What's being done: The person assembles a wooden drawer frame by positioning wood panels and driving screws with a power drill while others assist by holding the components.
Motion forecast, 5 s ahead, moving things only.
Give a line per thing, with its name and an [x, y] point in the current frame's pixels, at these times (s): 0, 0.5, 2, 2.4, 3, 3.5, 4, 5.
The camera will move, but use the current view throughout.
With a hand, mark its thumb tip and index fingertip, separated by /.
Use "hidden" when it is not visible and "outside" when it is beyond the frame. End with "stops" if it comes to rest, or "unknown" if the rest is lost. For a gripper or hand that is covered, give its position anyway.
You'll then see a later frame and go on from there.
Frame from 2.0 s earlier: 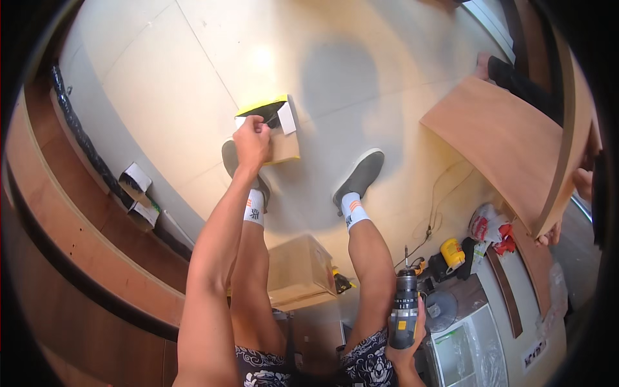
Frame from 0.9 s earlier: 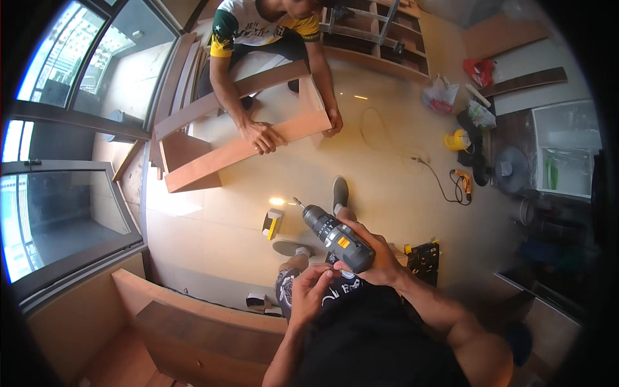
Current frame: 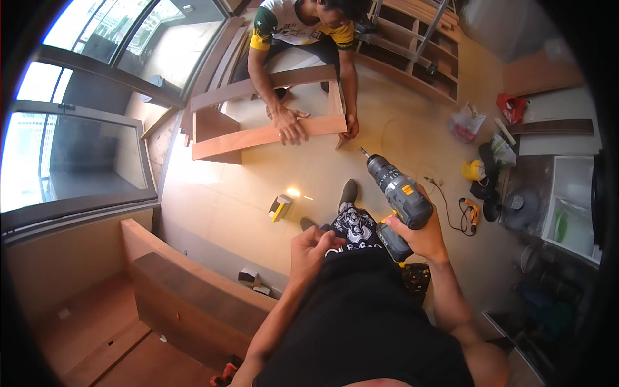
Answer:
gray and yellow cordless drill: [400, 192] [391, 235] [431, 172] [410, 155] [365, 128] [355, 133] [351, 128] [348, 123]
small dark screw: hidden [368, 253] [365, 147] [347, 140] hidden hidden [344, 130] [343, 132]
left hand: [329, 231]/[324, 245] [365, 254]/[370, 251] [354, 146]/[361, 146] [347, 139]/[354, 139] [344, 130]/[351, 131] [345, 131]/[350, 136] [344, 131]/[350, 135] [343, 135]/[348, 141]
right hand: [390, 220]/[402, 182] [377, 255]/[399, 219] [435, 191]/[425, 146] [416, 175]/[401, 132] [363, 142]/[366, 121] [348, 142]/[361, 127] [344, 136]/[357, 123] [343, 130]/[355, 118]

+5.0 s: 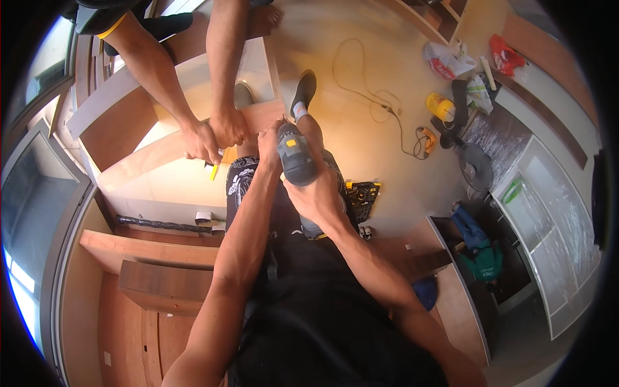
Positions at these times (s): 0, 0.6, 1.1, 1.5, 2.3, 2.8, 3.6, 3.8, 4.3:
left hand: [283, 124]/[291, 126] [280, 126]/[298, 130] [288, 124]/[302, 133] [300, 142]/[319, 144] [293, 137]/[311, 141] [292, 136]/[310, 143] [290, 137]/[306, 143] [290, 137]/[306, 142] [295, 129]/[305, 138]

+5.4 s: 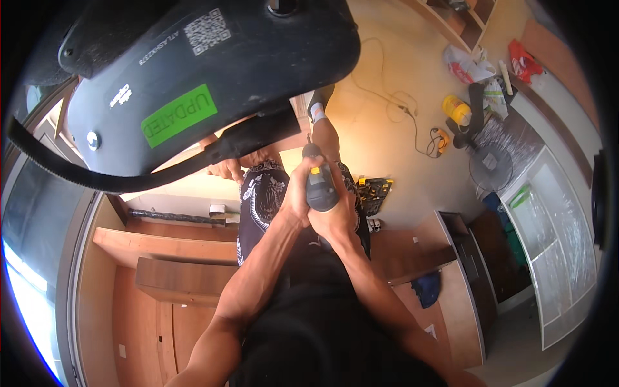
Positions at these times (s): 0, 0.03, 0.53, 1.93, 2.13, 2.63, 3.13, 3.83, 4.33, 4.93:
gray and yellow cordless drill: [318, 179] [319, 179] [321, 176] [391, 218] [387, 230] [354, 248] [289, 292] [166, 312] [136, 304] [125, 273]
small dark screw: hidden hidden hidden hidden hidden hidden [218, 261] [142, 259] [116, 256] [125, 209]
left hand: [318, 159]/[330, 165] [318, 159]/[330, 166] [317, 150]/[328, 159] [306, 164]/[308, 147] [299, 198]/[303, 192] [277, 255]/[273, 254] [217, 265]/[220, 268] [141, 267]/[144, 259] [115, 260]/[117, 257] [123, 220]/[127, 203]
right hand: [307, 194]/[331, 157] [307, 194]/[331, 157] [307, 189]/[330, 152] [383, 232]/[393, 215] [384, 241]/[394, 222] [361, 257]/[356, 239] [300, 296]/[278, 288] [182, 314]/[145, 306] [148, 313]/[122, 291] [133, 281]/[117, 261]

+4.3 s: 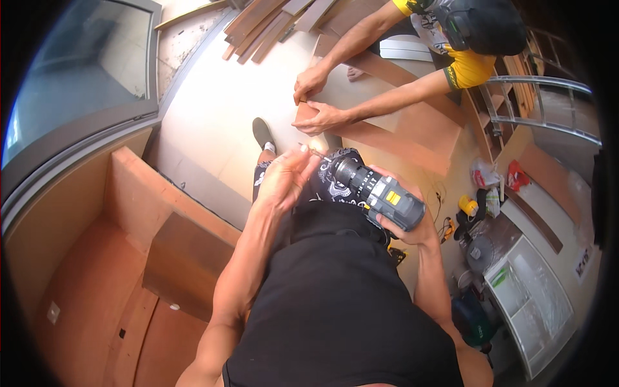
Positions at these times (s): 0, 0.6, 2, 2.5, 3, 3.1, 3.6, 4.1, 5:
gray and yellow cordless drill: [385, 195] [297, 174] [304, 145] [306, 143] [305, 143] [304, 141] [306, 136] [307, 125] [309, 123]
small dark screw: [306, 147] [292, 127] [302, 119] [301, 124] [302, 117] stops
left hand: [305, 149]/[309, 149] [292, 133]/[285, 127] [300, 124]/[305, 121] [299, 126]/[297, 125] [306, 118]/[314, 127] [307, 118]/[313, 128] [301, 113]/[299, 118] [328, 128]/[320, 127] [327, 124]/[320, 124]
right hand: [381, 219]/[374, 170] [292, 193]/[312, 151] [292, 157]/[317, 132] [295, 154]/[317, 129] [297, 149]/[319, 126] [297, 148]/[320, 124] [296, 147]/[317, 126] [293, 133]/[306, 128] [295, 134]/[310, 129]

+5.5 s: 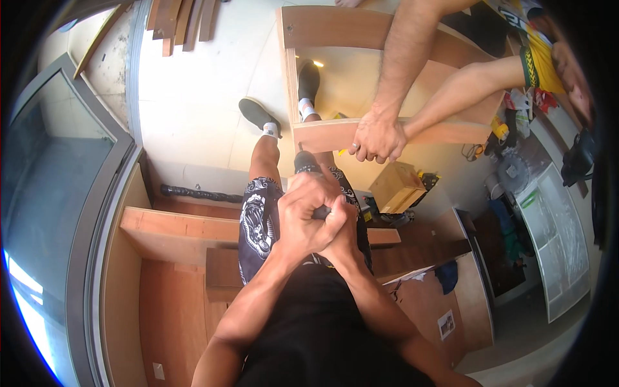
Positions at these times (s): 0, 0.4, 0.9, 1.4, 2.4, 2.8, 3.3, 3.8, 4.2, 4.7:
gray and yellow cordless drill: [314, 189] [312, 188] [310, 184] [306, 194] [323, 260] [322, 255] [330, 263] [343, 271] [343, 272] [344, 260]
left hand: [339, 198]/[328, 205] [339, 196]/[329, 204] [332, 188]/[322, 199] [306, 186]/[310, 187] [253, 96]/[258, 86] [247, 96]/[263, 86] [250, 208]/[261, 186] [247, 191]/[246, 167] [253, 205]/[253, 183] [218, 181]/[214, 162]
right hand: [299, 210]/[327, 165] [299, 210]/[325, 167] [297, 204]/[320, 159] [301, 203]/[320, 167] [311, 267]/[318, 260] [309, 265]/[316, 257] [314, 265]/[320, 260] [324, 270]/[342, 267] [323, 272]/[346, 271] [324, 262]/[345, 258]

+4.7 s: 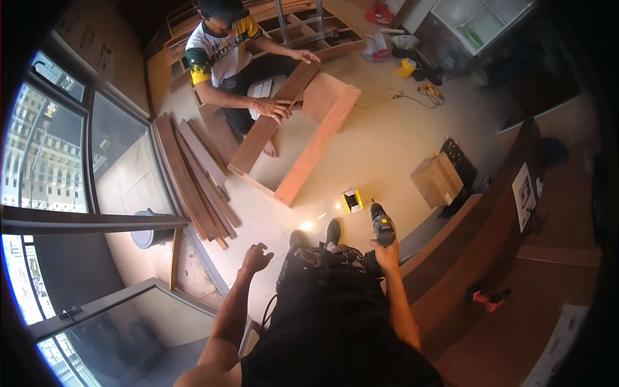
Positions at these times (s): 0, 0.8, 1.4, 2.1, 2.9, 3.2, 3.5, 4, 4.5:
gray and yellow cordless drill: [383, 225] [387, 223] [390, 225] [400, 233] [448, 248] [456, 251] [441, 242] [433, 242] [421, 244]
left hand: [273, 255]/[266, 248] [271, 272]/[265, 270] [272, 271]/[267, 272] [286, 235]/[281, 234] [303, 247]/[297, 246] [321, 234]/[317, 235] [338, 228]/[329, 230] [282, 264]/[280, 267] [283, 263]/[281, 264]
right hand: [373, 241]/[384, 224] [377, 241]/[381, 228] [380, 241]/[383, 233] [389, 246]/[392, 239] [435, 253]/[437, 247] [440, 253]/[444, 249] [428, 251]/[435, 245] [423, 256]/[432, 242] [415, 260]/[425, 240]

